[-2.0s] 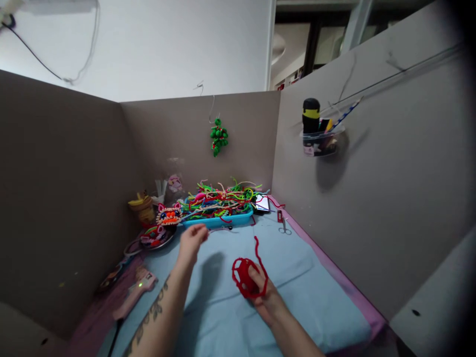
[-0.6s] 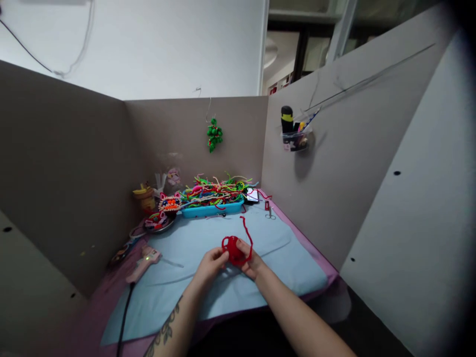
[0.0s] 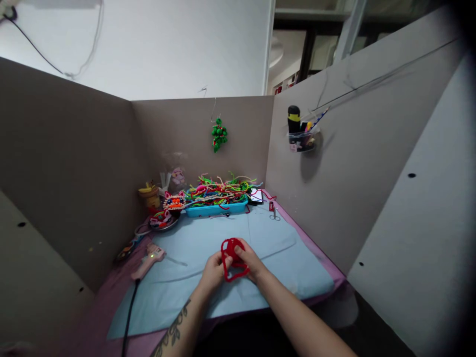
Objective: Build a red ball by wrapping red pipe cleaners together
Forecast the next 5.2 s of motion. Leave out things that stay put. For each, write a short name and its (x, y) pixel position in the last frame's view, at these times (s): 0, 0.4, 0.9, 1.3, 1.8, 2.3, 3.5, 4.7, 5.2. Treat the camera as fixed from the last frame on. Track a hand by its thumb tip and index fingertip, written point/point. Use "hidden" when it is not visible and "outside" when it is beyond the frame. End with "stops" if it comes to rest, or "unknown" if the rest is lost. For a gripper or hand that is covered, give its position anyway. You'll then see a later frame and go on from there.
red pipe cleaner ball with loose tail: (235, 255) (221, 244) (223, 244) (223, 245) (221, 244) (222, 244) (233, 261) (226, 266) (226, 248)
left hand: (234, 257)/(235, 258) (223, 247)/(225, 250) (228, 252)/(229, 257) stops
right hand: (235, 245)/(231, 243) (236, 252)/(234, 249) (232, 252)/(229, 253) (232, 250)/(229, 252) (231, 252)/(227, 254) (231, 251)/(229, 253) (237, 249)/(231, 240) (228, 258)/(231, 258) (233, 247)/(233, 234)

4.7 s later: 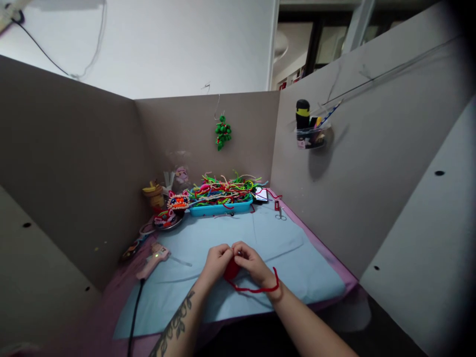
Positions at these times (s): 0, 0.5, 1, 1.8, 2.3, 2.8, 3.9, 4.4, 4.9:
red pipe cleaner ball with loose tail: (231, 268) (231, 249) (221, 242) (225, 243) (224, 246) (223, 249) (220, 248) (220, 245) (222, 244)
left hand: (232, 253)/(230, 261) (224, 243)/(225, 250) (221, 248)/(219, 243) (230, 253)/(225, 245) (228, 254)/(222, 252) (228, 255)/(221, 256) (220, 247)/(223, 246) (223, 247)/(224, 246) (225, 248)/(227, 248)
right hand: (234, 259)/(237, 259) (239, 249)/(238, 234) (246, 246)/(245, 250) (236, 253)/(233, 255) (235, 254)/(232, 256) (236, 254)/(233, 258) (237, 255)/(232, 256) (229, 257)/(229, 257) (230, 257)/(230, 256)

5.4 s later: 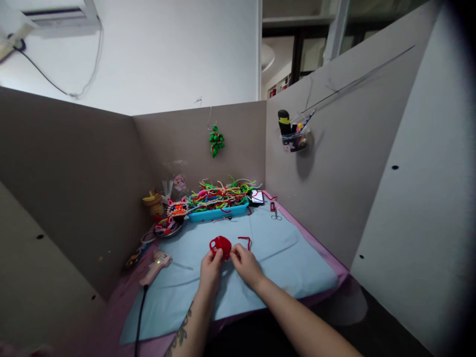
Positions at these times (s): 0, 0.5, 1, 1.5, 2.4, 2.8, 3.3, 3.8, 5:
red pipe cleaner ball with loose tail: (221, 247) (223, 247) (219, 246) (202, 242) (225, 248) (225, 247) (224, 247) (216, 245) (216, 244)
left hand: (222, 249)/(225, 249) (224, 249)/(226, 245) (224, 249)/(225, 249) (200, 239)/(202, 237) (225, 247)/(226, 244) (226, 247)/(227, 245) (224, 244)/(225, 242) (219, 245)/(219, 244) (219, 245)/(219, 243)
right hand: (233, 254)/(232, 257) (232, 252)/(233, 255) (229, 257)/(229, 258) (241, 251)/(235, 248) (237, 247)/(234, 247) (239, 247)/(239, 251) (231, 256)/(230, 253) (228, 265)/(225, 257) (232, 250)/(229, 249)

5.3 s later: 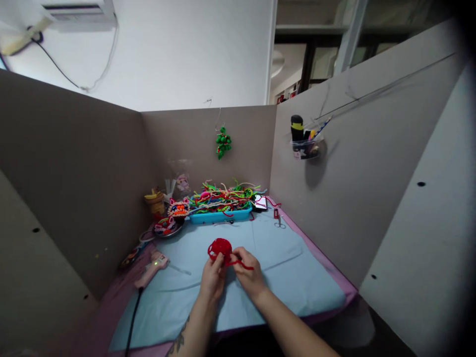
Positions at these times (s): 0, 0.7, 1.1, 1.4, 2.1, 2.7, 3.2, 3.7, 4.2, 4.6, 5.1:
red pipe cleaner ball with loose tail: (220, 250) (224, 250) (225, 251) (227, 251) (215, 249) (219, 251) (231, 256) (238, 262) (236, 263) (230, 250) (228, 254)
left hand: (223, 253)/(224, 249) (227, 255)/(228, 251) (229, 257)/(229, 252) (230, 257)/(231, 252) (216, 251)/(215, 249) (220, 252)/(221, 248) (228, 259)/(225, 248) (232, 268)/(230, 256) (233, 268)/(230, 257) (231, 263)/(229, 259) (234, 265)/(232, 263)
right hand: (234, 256)/(230, 257) (230, 257)/(230, 260) (231, 257)/(233, 259) (233, 258)/(240, 255) (235, 256)/(233, 257) (229, 265)/(232, 251) (243, 255)/(243, 242) (241, 263)/(237, 248) (236, 264)/(234, 250) (237, 261)/(235, 260) (238, 264)/(233, 259)

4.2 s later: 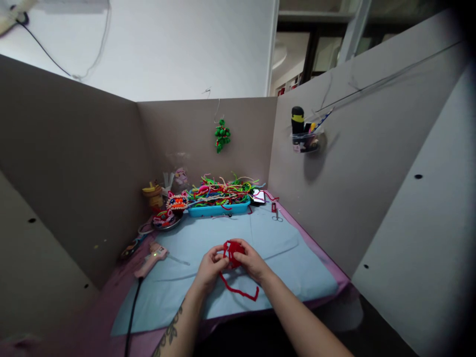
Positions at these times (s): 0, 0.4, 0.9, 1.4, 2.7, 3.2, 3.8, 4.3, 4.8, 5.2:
red pipe cleaner ball with loose tail: (234, 254) (227, 242) (225, 245) (226, 246) (229, 257) (229, 256) (226, 244) stops
left hand: (231, 259)/(227, 248) (229, 254)/(226, 250) (231, 256)/(229, 253) (232, 255)/(229, 255) (226, 253)/(229, 244) (228, 254)/(228, 245) (227, 245)/(219, 243) (229, 250)/(223, 248) stops
right hand: (233, 254)/(231, 242) (235, 252)/(232, 251) (235, 255)/(230, 250) (236, 256)/(232, 250) (233, 261)/(228, 257) (233, 262)/(229, 261) (234, 250)/(230, 248) (235, 253)/(235, 248) stops

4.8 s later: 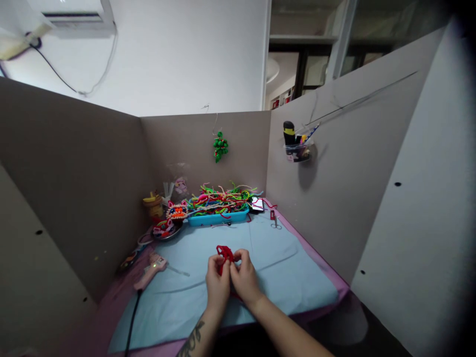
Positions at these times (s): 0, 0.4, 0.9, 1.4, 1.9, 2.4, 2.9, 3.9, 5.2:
red pipe cleaner ball with loose tail: (225, 255) (224, 256) (220, 257) (221, 259) (221, 261) (222, 261) (220, 260) (218, 259) (231, 264)
left hand: (228, 260)/(224, 260) (228, 260)/(223, 261) (213, 255)/(206, 255) (214, 256)/(213, 253) (220, 259)/(214, 259) (224, 263)/(218, 265) (222, 263)/(212, 260) (225, 264)/(219, 253) (226, 264)/(225, 261)
right hand: (234, 263)/(234, 257) (233, 262)/(234, 256) (238, 262)/(233, 259) (216, 284)/(212, 273) (238, 254)/(235, 258) (241, 249)/(239, 254) (231, 264)/(227, 265) (231, 263)/(230, 268) (229, 260)/(228, 253)

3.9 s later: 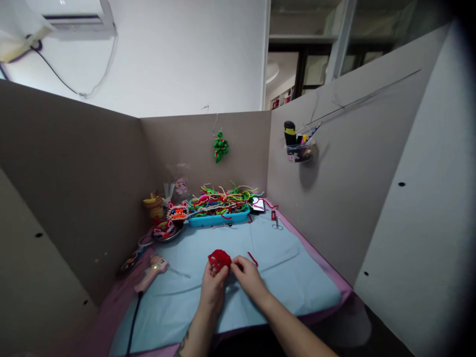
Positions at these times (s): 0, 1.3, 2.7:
red pipe cleaner ball with loose tail: (219, 261) (232, 266) (216, 258)
left hand: (226, 265)/(220, 254) (227, 266)/(226, 263) (216, 262)/(213, 257)
right hand: (232, 264)/(231, 269) (230, 261)/(229, 254) (227, 268)/(226, 270)

